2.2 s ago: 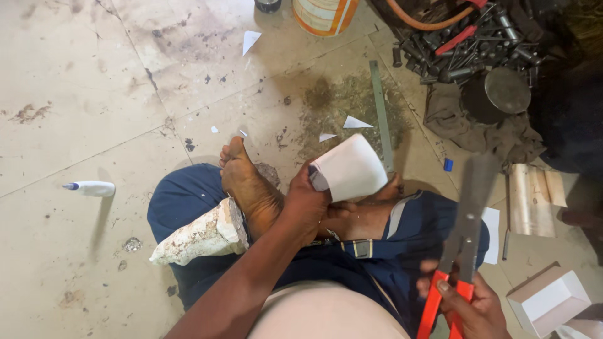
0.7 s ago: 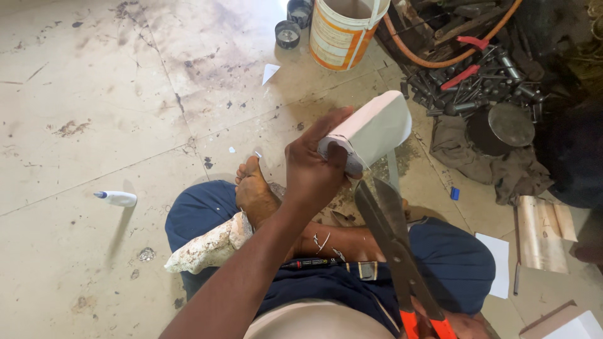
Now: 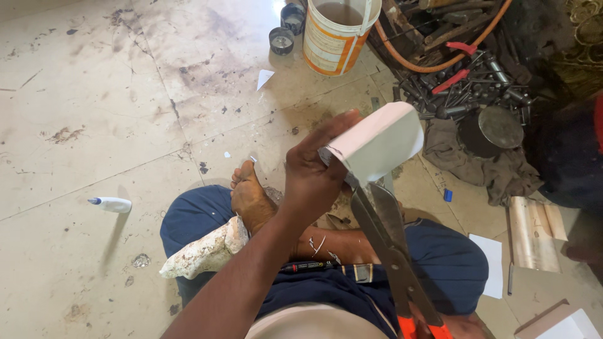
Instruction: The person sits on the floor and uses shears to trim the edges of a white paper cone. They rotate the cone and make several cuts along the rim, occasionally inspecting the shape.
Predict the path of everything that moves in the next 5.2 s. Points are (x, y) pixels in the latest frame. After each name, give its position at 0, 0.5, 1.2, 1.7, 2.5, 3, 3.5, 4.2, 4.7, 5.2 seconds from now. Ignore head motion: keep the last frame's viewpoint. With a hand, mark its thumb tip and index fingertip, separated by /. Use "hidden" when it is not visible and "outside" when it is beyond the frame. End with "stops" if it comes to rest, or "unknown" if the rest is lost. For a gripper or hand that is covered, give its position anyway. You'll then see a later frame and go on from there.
white paper cone: (379, 142) (390, 158) (395, 161) (396, 163) (383, 153) (393, 130) (384, 131) (383, 126) (387, 132) (392, 133)
large shears with orange handles: (397, 264) (401, 262) (411, 260) (414, 259) (406, 257) (387, 238) (379, 239) (382, 244) stops
left hand: (349, 154)/(353, 117) (343, 167)/(368, 128) (345, 166)/(377, 137) (345, 169)/(378, 141) (346, 165)/(321, 108) (334, 162)/(383, 153) (339, 133)/(377, 134) (340, 129)/(379, 130) (344, 133)/(381, 133) (351, 134)/(388, 139)
right hand: (414, 324)/(405, 303) (419, 328)/(409, 306) (428, 329)/(418, 302) (427, 332)/(418, 301) (413, 320)/(410, 316) (378, 289)/(375, 284) (371, 288)/(377, 277) (387, 303)/(385, 269) (387, 304)/(382, 287) (384, 302)/(381, 287)

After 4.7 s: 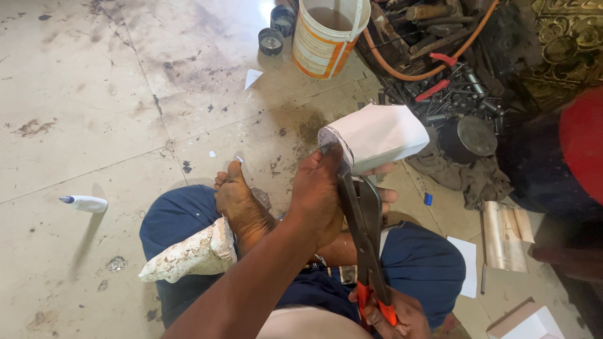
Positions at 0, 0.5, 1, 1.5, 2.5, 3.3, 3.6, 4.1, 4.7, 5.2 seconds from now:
white paper cone: (375, 137) (380, 139) (389, 147) (385, 143) (389, 147) (399, 152) (401, 154) (395, 148) (390, 150) (393, 156)
large shears with orange handles: (366, 247) (368, 247) (370, 245) (368, 249) (369, 246) (378, 251) (379, 251) (373, 249) (364, 255) (359, 255)
left hand: (334, 137)/(369, 138) (341, 138)/(375, 144) (347, 144)/(383, 150) (349, 144)/(381, 149) (351, 146)/(384, 151) (358, 154)/(383, 160) (359, 157)/(383, 166) (353, 151)/(377, 158) (351, 153)/(386, 156) (354, 156)/(381, 164)
right hand: (369, 305)/(364, 288) (366, 303)/(363, 289) (357, 299)/(359, 293) (362, 301)/(359, 292) (356, 291)/(357, 281) (363, 295)/(369, 273) (364, 295)/(367, 277) (360, 290)/(362, 278) (356, 298)/(364, 287) (356, 303)/(361, 287)

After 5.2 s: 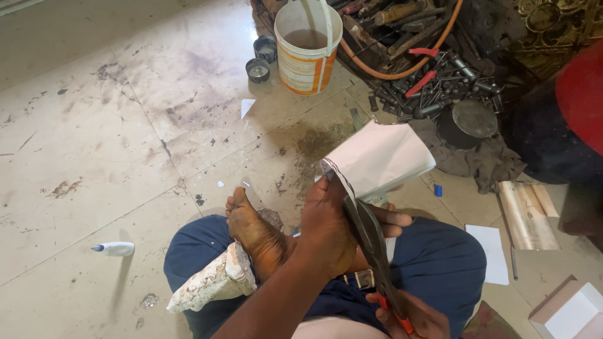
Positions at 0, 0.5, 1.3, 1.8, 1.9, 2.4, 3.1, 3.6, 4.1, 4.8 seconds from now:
white paper cone: (379, 160) (383, 164) (386, 166) (392, 163) (393, 163) (400, 170) (406, 168) (404, 166) (398, 163) (408, 169)
large shears with orange handles: (376, 259) (380, 261) (378, 261) (386, 259) (386, 260) (391, 267) (396, 266) (396, 267) (390, 267) (394, 273)
left hand: (341, 167)/(371, 169) (347, 170)/(379, 177) (349, 172)/(384, 179) (354, 169)/(387, 176) (353, 169)/(388, 175) (358, 180)/(388, 185) (361, 178)/(386, 180) (360, 176)/(379, 176) (357, 170)/(380, 160) (364, 174)/(379, 149)
right hand: (380, 309)/(383, 291) (380, 309)/(383, 292) (377, 307)/(382, 291) (381, 304)/(384, 290) (381, 304)/(386, 293) (383, 306)/(392, 298) (388, 308)/(394, 294) (387, 309)/(391, 290) (384, 306)/(394, 296) (388, 310)/(394, 305)

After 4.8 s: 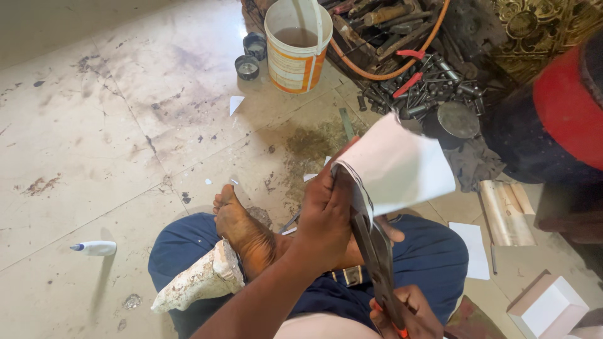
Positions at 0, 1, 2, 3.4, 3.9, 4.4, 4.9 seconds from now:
white paper cone: (394, 166) (394, 167) (392, 170) (395, 171) (385, 175) (376, 162) (381, 166)
left hand: (351, 171)/(365, 147) (351, 172)/(360, 144) (349, 177)/(358, 138) (349, 183)/(363, 136) (349, 176)/(354, 137) (343, 163)/(343, 122) (336, 184)/(353, 126)

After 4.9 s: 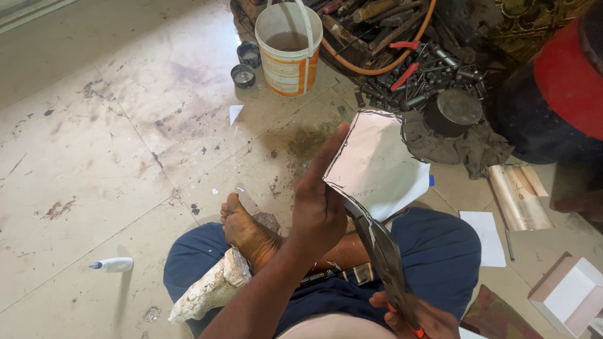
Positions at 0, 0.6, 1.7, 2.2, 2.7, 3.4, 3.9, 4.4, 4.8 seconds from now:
white paper cone: (376, 164) (380, 169) (388, 168) (393, 164) (379, 156) (385, 158) (389, 162) (392, 168) (394, 165)
large shears with orange handles: (390, 275) (390, 275) (386, 268) (398, 271) (395, 276) (404, 275) stops
left hand: (333, 185)/(344, 127) (337, 183)/(349, 132) (356, 175)/(364, 131) (348, 175)/(364, 129) (335, 166)/(347, 121) (339, 181)/(350, 128) (342, 186)/(359, 132) (343, 188)/(366, 136) (344, 187)/(365, 134)
right hand: (388, 310)/(386, 295) (382, 311)/(384, 306) (384, 305)/(394, 295) (389, 305)/(395, 296) (395, 314)/(392, 292) (404, 319)/(401, 310) (404, 314)/(398, 301) (401, 321)/(397, 302) (404, 319)/(398, 303)

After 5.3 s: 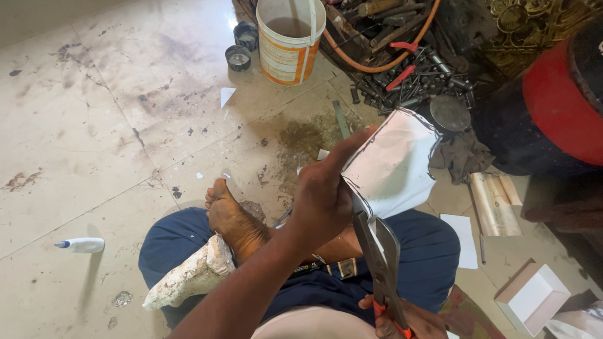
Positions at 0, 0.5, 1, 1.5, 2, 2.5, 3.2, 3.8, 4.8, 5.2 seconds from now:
white paper cone: (391, 164) (391, 165) (393, 169) (395, 170) (398, 167) (393, 166) (355, 156) (353, 161) (359, 109) (373, 132)
large shears with orange handles: (383, 276) (383, 276) (384, 277) (383, 278) (386, 277) (378, 274) (413, 273) (450, 253) (365, 258) (371, 258)
left hand: (340, 179)/(369, 129) (339, 182)/(371, 131) (341, 184)/(373, 136) (341, 181)/(371, 135) (342, 182)/(373, 133) (337, 170)/(370, 125) (342, 157)/(343, 128) (319, 151)/(323, 142) (315, 121)/(328, 91) (340, 146)/(354, 117)
right hand: (380, 317)/(373, 302) (379, 317)/(374, 300) (378, 319)/(375, 299) (372, 307)/(375, 295) (374, 305)/(374, 293) (369, 306)/(371, 286) (391, 296)/(398, 275) (410, 291)/(409, 294) (365, 305)/(359, 279) (375, 313)/(366, 274)

